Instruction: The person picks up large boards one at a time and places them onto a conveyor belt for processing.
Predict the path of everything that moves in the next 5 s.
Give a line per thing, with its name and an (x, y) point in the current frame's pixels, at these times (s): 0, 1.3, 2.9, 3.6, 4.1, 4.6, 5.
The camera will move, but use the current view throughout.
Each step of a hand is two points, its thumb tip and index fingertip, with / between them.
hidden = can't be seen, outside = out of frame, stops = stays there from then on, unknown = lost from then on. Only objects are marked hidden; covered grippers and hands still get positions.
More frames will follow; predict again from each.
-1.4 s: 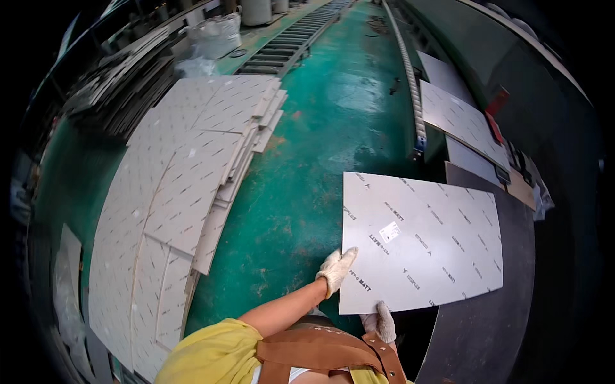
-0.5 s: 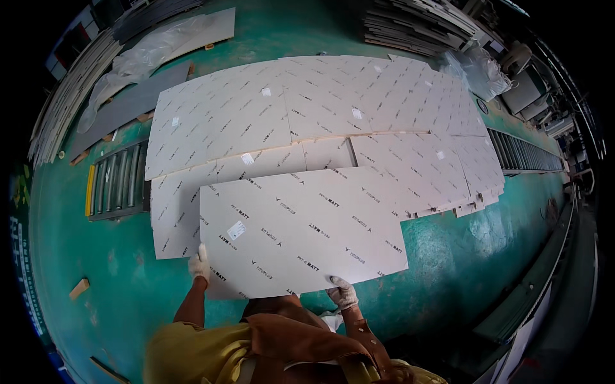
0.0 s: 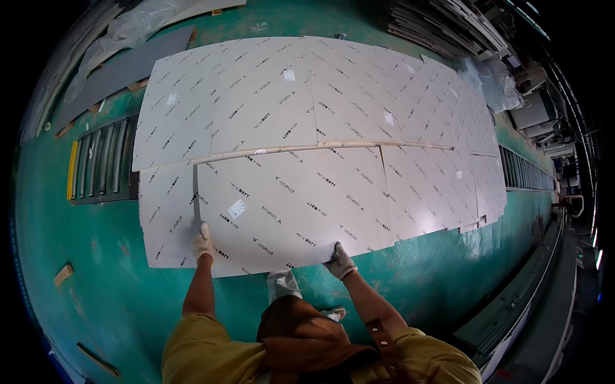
white film-covered board: (293, 206) (302, 202) (304, 195) stops
short white film-covered board: hidden hidden (522, 374) (529, 382) outside outside outside
left hand: (204, 223)/(209, 231) (226, 228)/(220, 234) (451, 305)/(444, 311) (523, 338)/(517, 339) (518, 372)/(516, 370) (518, 362)/(516, 355) outside/(338, 381)
right hand: (339, 242)/(329, 241) (355, 256)/(349, 262) (504, 359)/(504, 358) outside/(500, 382) outside outside/(489, 380) (440, 380)/(436, 368)

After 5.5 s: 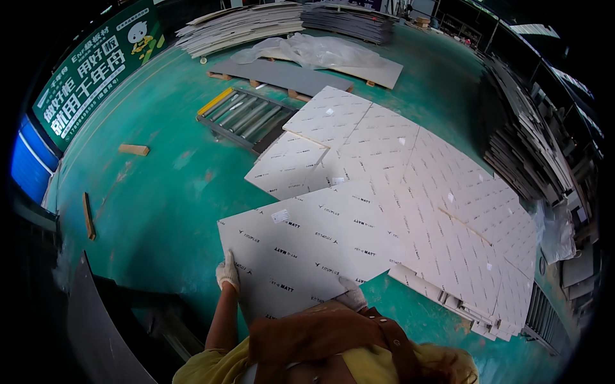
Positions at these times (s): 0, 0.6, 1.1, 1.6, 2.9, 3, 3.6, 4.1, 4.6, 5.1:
short white film-covered board: (307, 250) (292, 131) (302, 141) (300, 121) (342, 105) (343, 101) (409, 162) stops
left hand: (227, 249)/(232, 259) (249, 175)/(256, 186) (267, 176)/(266, 188) (280, 162)/(287, 169) (320, 133)/(326, 138) (326, 138)/(329, 141) (331, 177)/(334, 180) (278, 196)/(275, 196) (298, 219)/(301, 223) (361, 356)/(356, 353)
right hand: (333, 283)/(328, 277) (326, 160)/(322, 161) (345, 206)/(345, 209) (305, 208)/(309, 217) (311, 214)/(310, 219) (317, 224)/(314, 229) (315, 262)/(314, 266) outside outside outside

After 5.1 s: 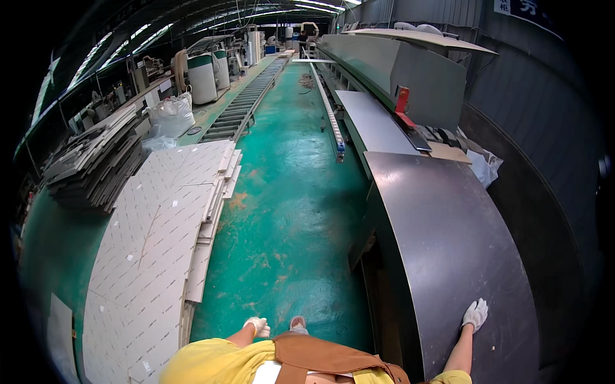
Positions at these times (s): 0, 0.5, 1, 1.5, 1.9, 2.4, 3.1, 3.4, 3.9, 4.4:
left hand: (266, 318)/(268, 323) (268, 279)/(272, 285) (246, 302)/(250, 307) (244, 298)/(248, 302) (243, 301)/(247, 305) (242, 300)/(246, 304) (244, 307)/(249, 313) stops
right hand: (476, 303)/(482, 300) (474, 290)/(479, 288) (471, 282)/(477, 287) (464, 274)/(471, 276) (464, 274)/(471, 275) (465, 276)/(472, 276) (444, 266)/(447, 267) (422, 252)/(425, 253) (423, 252)/(426, 253) (435, 258)/(437, 260)

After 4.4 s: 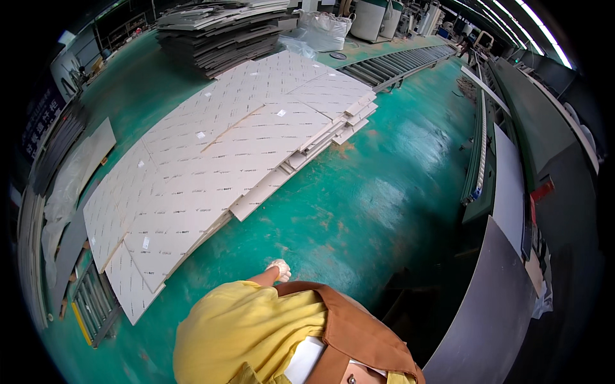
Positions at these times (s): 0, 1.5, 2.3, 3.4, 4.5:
right hand: (462, 363)/(461, 365) outside outside unknown

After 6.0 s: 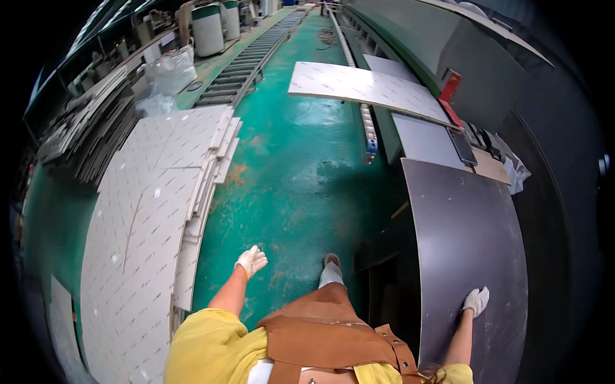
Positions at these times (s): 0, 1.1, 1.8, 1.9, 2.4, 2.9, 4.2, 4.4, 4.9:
long white film-covered board: (375, 89) (400, 112) (351, 169) (327, 191) (217, 319) (168, 351) outside outside outside
left hand: (255, 245)/(258, 250) (347, 138)/(352, 139) (259, 223)/(275, 210) (240, 261)/(256, 240) outside/(210, 367) outside outside outside outside
right hand: (479, 291)/(486, 289) (482, 157)/(485, 164) (473, 179)/(472, 194) (457, 176)/(461, 192) (331, 175)/(344, 182) (183, 243)/(193, 246) (156, 343)/(156, 331) (163, 347)/(161, 333) (153, 352)/(157, 339)

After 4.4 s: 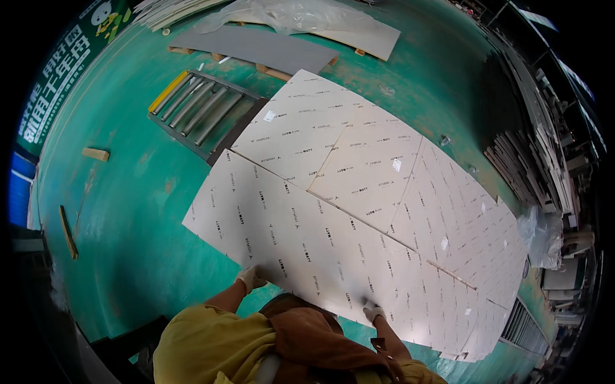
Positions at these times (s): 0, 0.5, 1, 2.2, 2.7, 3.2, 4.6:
long white film-covered board: (306, 240) (315, 242) (333, 259) stops
left hand: (264, 271)/(263, 274) (271, 275)/(270, 272) (308, 301)/(307, 305) (242, 349)/(240, 346) (228, 371)/(227, 368) outside outside
right hand: (361, 309)/(375, 305) (363, 305)/(373, 307) (365, 347)/(361, 347) outside outside outside outside

